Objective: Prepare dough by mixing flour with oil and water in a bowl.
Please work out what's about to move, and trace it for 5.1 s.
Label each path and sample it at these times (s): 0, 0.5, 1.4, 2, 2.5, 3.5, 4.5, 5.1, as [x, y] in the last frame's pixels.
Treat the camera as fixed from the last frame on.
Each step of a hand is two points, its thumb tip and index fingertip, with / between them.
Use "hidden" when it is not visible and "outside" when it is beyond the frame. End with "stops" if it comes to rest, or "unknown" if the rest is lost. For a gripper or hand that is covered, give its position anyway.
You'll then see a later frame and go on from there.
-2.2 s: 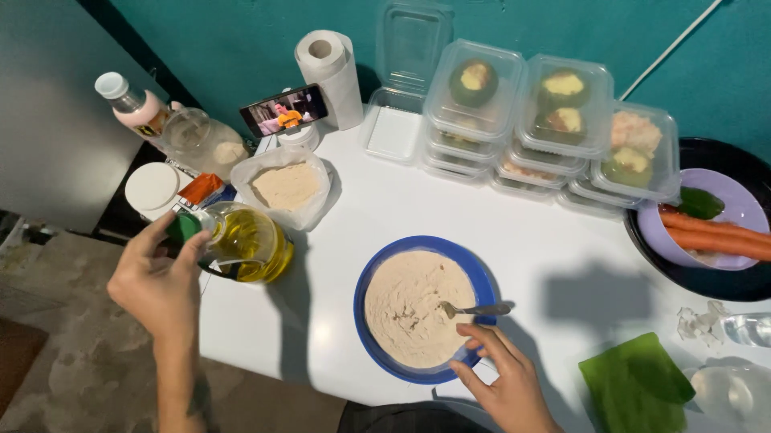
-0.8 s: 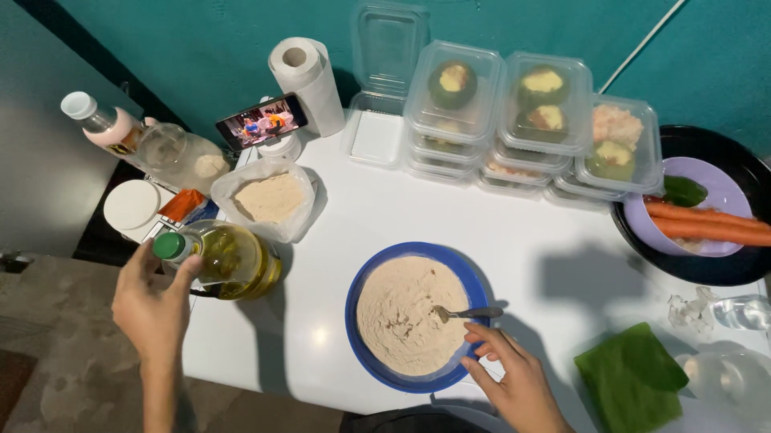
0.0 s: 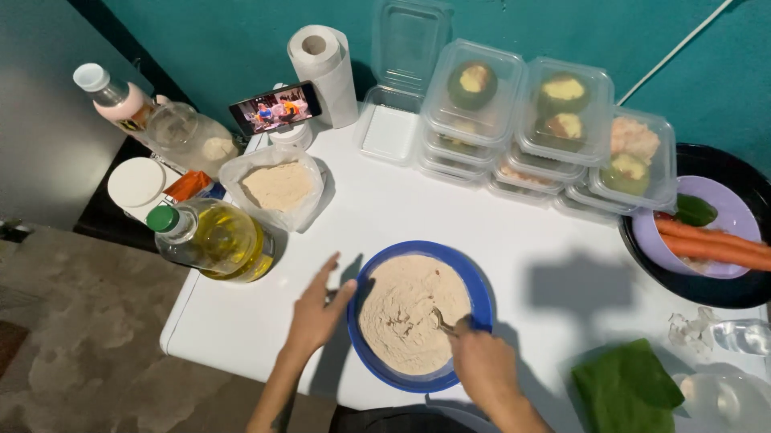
blue mixing bowl of flour: [420, 315] [428, 312] [431, 312] [442, 312] [436, 317] [429, 309] [435, 299] [434, 304]
metal spoon: [448, 327] [457, 300] [437, 267] [441, 325] [459, 292] [466, 300] [428, 308] [416, 254]
left hand: [340, 278]/[323, 253] [382, 340]/[369, 311] [403, 250]/[407, 246] [380, 313]/[379, 283] [376, 316]/[373, 294] [372, 338]/[370, 303] [404, 357]/[377, 329] [389, 251]/[394, 237]
right hand: [455, 336]/[471, 328] [467, 315]/[468, 317] [455, 276]/[446, 274] [450, 328]/[448, 333] [469, 301]/[468, 297] [489, 314]/[481, 308] [458, 308]/[444, 303] [425, 259]/[428, 256]

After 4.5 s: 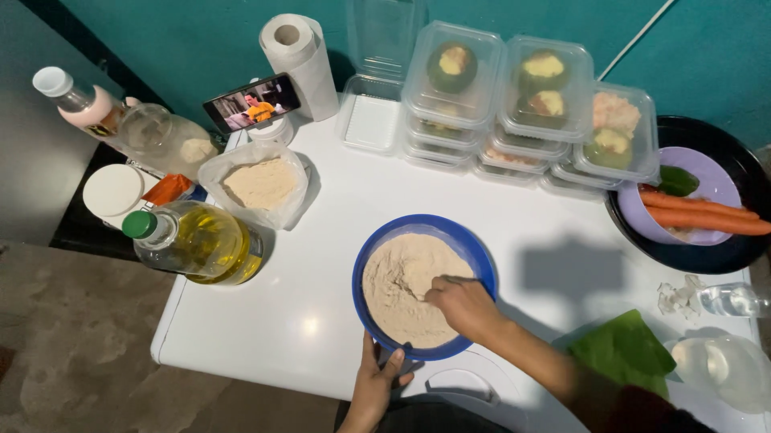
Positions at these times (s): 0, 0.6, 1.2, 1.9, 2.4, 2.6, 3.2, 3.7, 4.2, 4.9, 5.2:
metal spoon: [418, 296] [402, 243] [462, 287] [443, 273] [416, 303] [434, 300] [421, 312] [419, 276] [427, 296] [421, 306] [441, 272]
left hand: [398, 346]/[369, 321] [375, 243]/[379, 228] [362, 269]/[365, 245] [376, 330]/[350, 304] [364, 312]/[352, 288] [364, 315]/[352, 290] [365, 320]/[354, 290] [367, 319]/[354, 292] [367, 319]/[357, 287] stops
right hand: [447, 293]/[433, 290] [411, 247]/[414, 244] [472, 304]/[473, 305] [447, 285]/[448, 286] [438, 305]/[436, 312] [444, 305]/[442, 306] [437, 311]/[435, 312] [444, 284]/[435, 282] [441, 305]/[437, 303] [440, 309]/[433, 313] [452, 285]/[448, 286]

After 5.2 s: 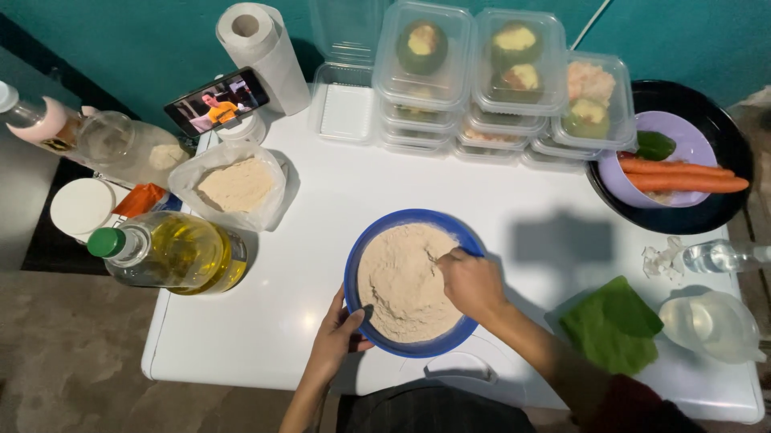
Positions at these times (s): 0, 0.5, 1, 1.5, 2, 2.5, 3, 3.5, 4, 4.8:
metal spoon: [435, 260] [424, 308] [455, 277] [430, 259] [425, 279] [434, 217] [451, 308] [416, 262] [435, 232] [447, 248]
right hand: [447, 273]/[443, 274] [451, 312]/[442, 309] [470, 284]/[470, 283] [436, 270]/[433, 274] [440, 282]/[432, 283] [447, 219]/[450, 221] [465, 331]/[469, 332] [418, 278]/[418, 284] [453, 252]/[450, 250] [452, 264]/[450, 263]

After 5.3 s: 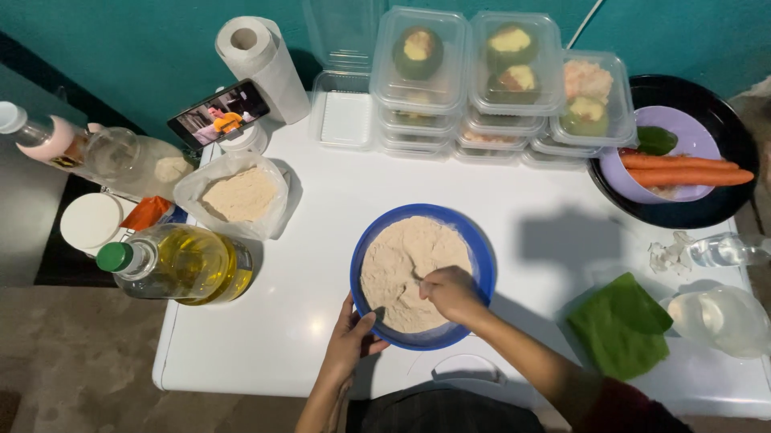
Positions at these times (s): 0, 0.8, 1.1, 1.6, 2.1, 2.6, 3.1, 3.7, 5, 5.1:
metal spoon: [418, 280] [427, 269] [446, 270] [423, 254] [394, 279] [450, 229] [420, 312] [435, 257] [423, 274] [433, 265]
left hand: [369, 314]/[355, 288] [370, 316]/[355, 289] [365, 317]/[352, 289] [368, 316]/[357, 287] [351, 266]/[350, 253] [367, 237]/[374, 229] [357, 281]/[358, 268] [361, 304]/[360, 295] [360, 305]/[358, 281] [360, 304]/[358, 281]
right hand: [425, 295]/[426, 302] [447, 286]/[440, 280] [457, 280]/[457, 279] [432, 274]/[431, 280] [416, 273]/[422, 272] [463, 231]/[466, 234] [427, 321]/[432, 322] [457, 274]/[451, 266] [431, 288]/[430, 297] [447, 281]/[444, 282]

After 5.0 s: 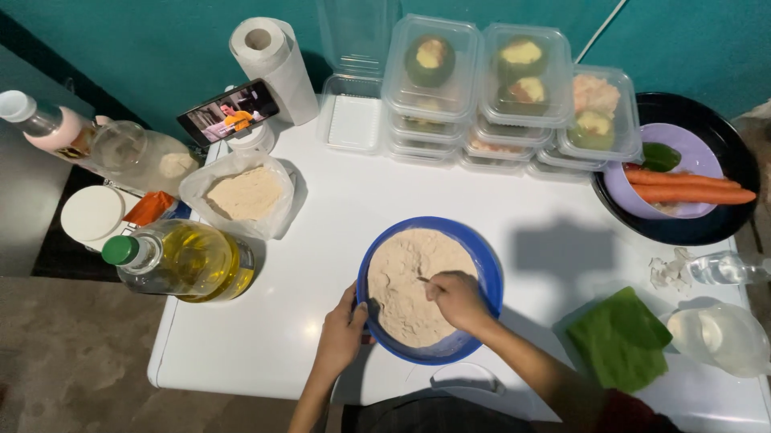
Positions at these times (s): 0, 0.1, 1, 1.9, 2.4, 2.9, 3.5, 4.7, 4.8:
metal spoon: [424, 278] [434, 269] [437, 266] [432, 289] [419, 297] [457, 266] [437, 285] [471, 280] [470, 303]
left hand: [360, 306]/[359, 282] [360, 305]/[359, 282] [360, 305]/[359, 279] [359, 305]/[357, 281] [359, 304]/[358, 280] [361, 306]/[360, 282] [364, 305]/[363, 278] [375, 252]/[378, 234] [373, 257]/[375, 237]
right hand: [431, 292]/[430, 301] [448, 286]/[445, 286] [451, 275]/[449, 274] [451, 300]/[452, 292] [442, 302]/[436, 298] [470, 271]/[473, 274] [438, 280]/[438, 290] [484, 297]/[484, 289] [481, 321]/[480, 302]

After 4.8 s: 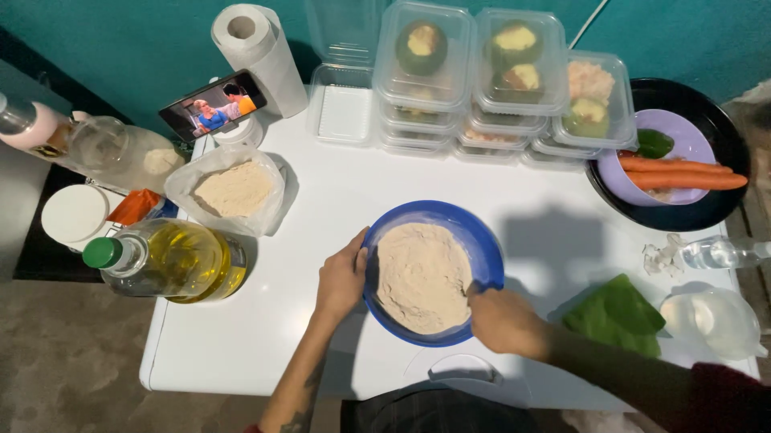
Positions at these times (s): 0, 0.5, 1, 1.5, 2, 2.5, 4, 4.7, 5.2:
metal spoon: [469, 295] [419, 269] [427, 264] [432, 260] [422, 294] [427, 271] [454, 276] [472, 287] [480, 287]
left hand: [369, 251]/[371, 230] [371, 302]/[361, 280] [372, 300]/[365, 280] [372, 299]/[365, 277] [370, 299]/[362, 274] [370, 299]/[361, 274] [371, 294]/[363, 271] [453, 310]/[468, 273] [432, 296]/[462, 260]
right hand: [480, 312]/[479, 293] [422, 280]/[423, 284] [449, 274]/[443, 270] [453, 275]/[441, 269] [439, 295]/[438, 296] [454, 280]/[447, 278] [467, 304]/[470, 304] [489, 300]/[490, 307] [498, 297]/[497, 306]

